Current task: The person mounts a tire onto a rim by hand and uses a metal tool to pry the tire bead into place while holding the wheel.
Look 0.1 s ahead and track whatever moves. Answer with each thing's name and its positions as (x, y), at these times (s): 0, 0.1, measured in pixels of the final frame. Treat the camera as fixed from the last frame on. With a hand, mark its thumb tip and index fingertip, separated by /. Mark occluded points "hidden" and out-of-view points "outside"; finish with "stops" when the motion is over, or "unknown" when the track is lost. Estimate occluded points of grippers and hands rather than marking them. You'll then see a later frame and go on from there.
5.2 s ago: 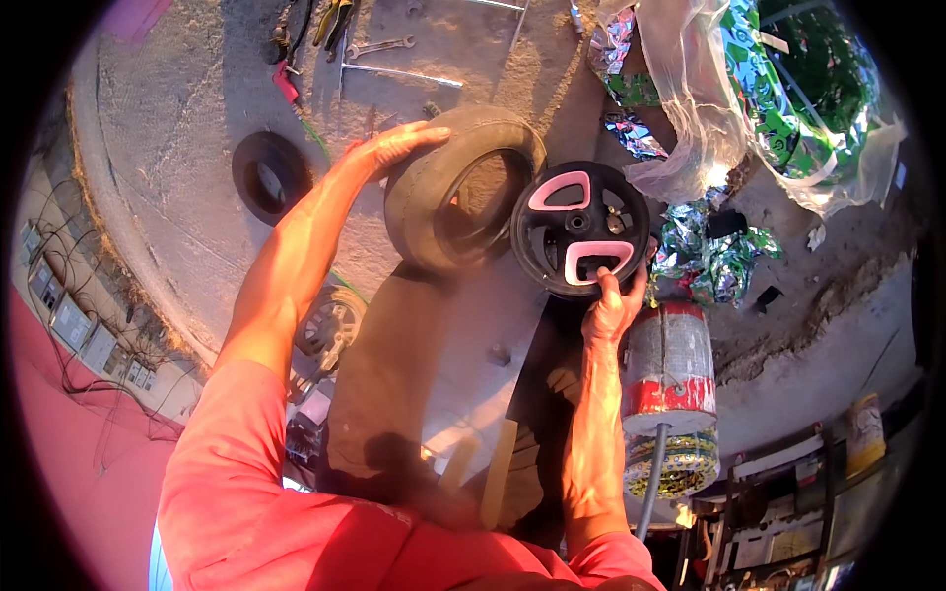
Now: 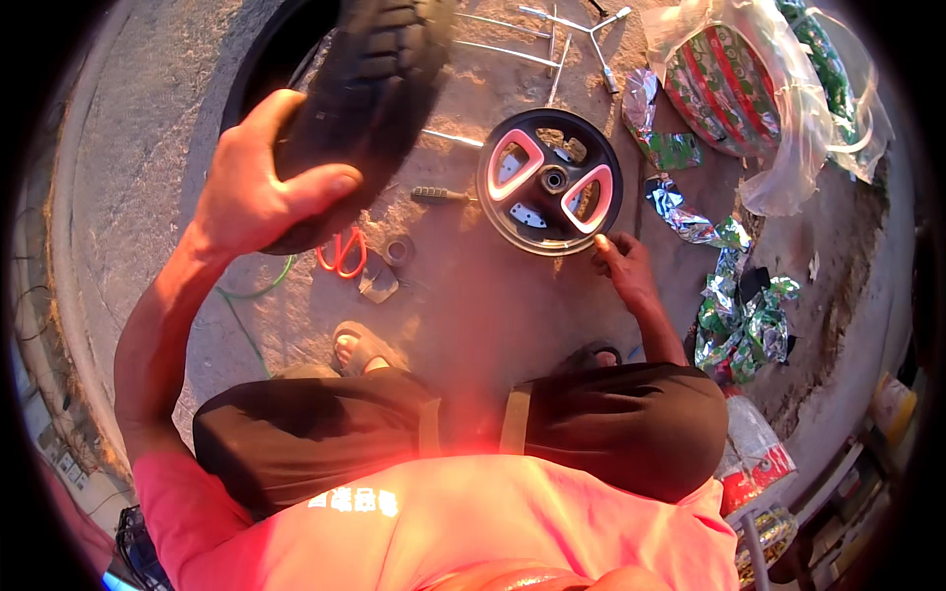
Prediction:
new black treaded tire: (337, 103) (393, 90)
left hand: (304, 164)/(289, 116) (409, 217)/(392, 132)
right hand: (593, 237)/(593, 240) (617, 225)/(612, 232)

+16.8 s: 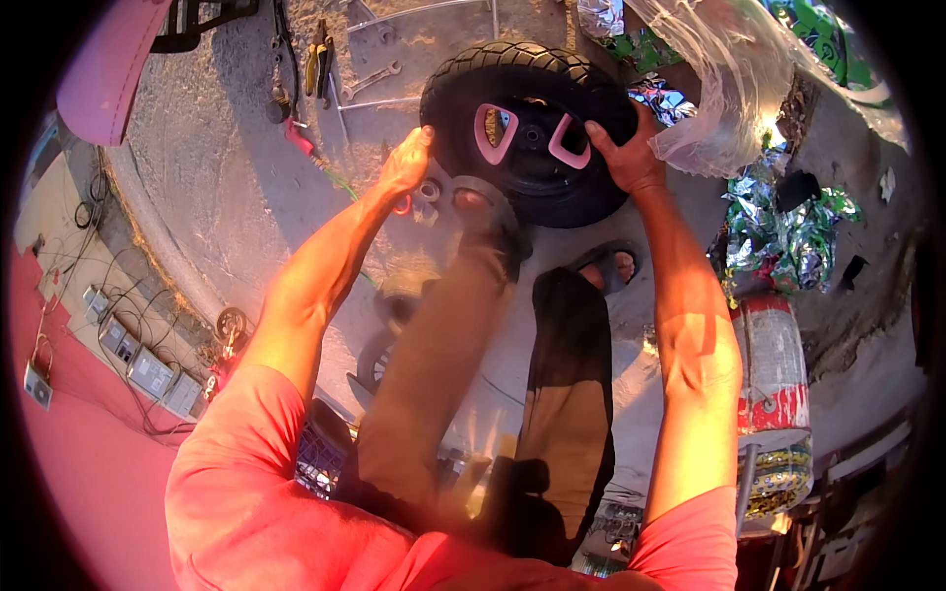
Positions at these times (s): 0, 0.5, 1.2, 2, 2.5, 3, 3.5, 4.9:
flat metal tire lever: hidden hidden hidden (629, 238) (493, 224) (523, 178) (520, 163) (574, 202)
left hand: (427, 128)/(426, 138) (578, 284)/(579, 250) (637, 261)/(640, 245) (631, 253)/(627, 241) (457, 248)/(460, 239) (486, 194)/(489, 191) (495, 179)/(493, 172) (580, 215)/(581, 224)
right hand: (586, 129)/(626, 103) (576, 133)/(611, 103) (571, 139)/(608, 97) (590, 132)/(628, 104) (607, 136)/(637, 112) (615, 132)/(631, 110) (618, 130)/(632, 109) (607, 144)/(634, 115)

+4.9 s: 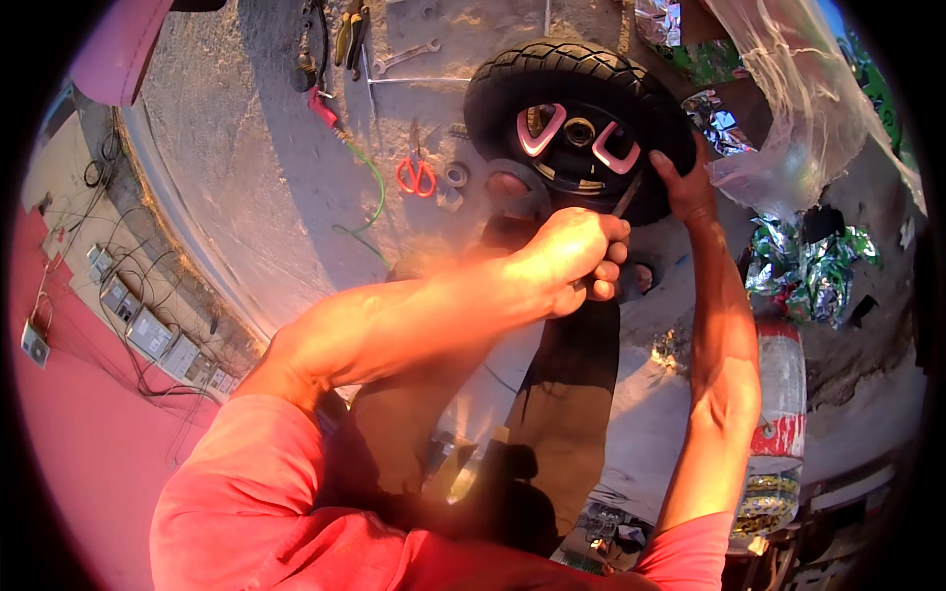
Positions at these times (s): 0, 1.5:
flat metal tire lever: (618, 211) (567, 134)
left hand: (622, 226)/(623, 234) (545, 134)/(538, 143)
right hand: (649, 152)/(677, 126) (615, 92)/(658, 70)

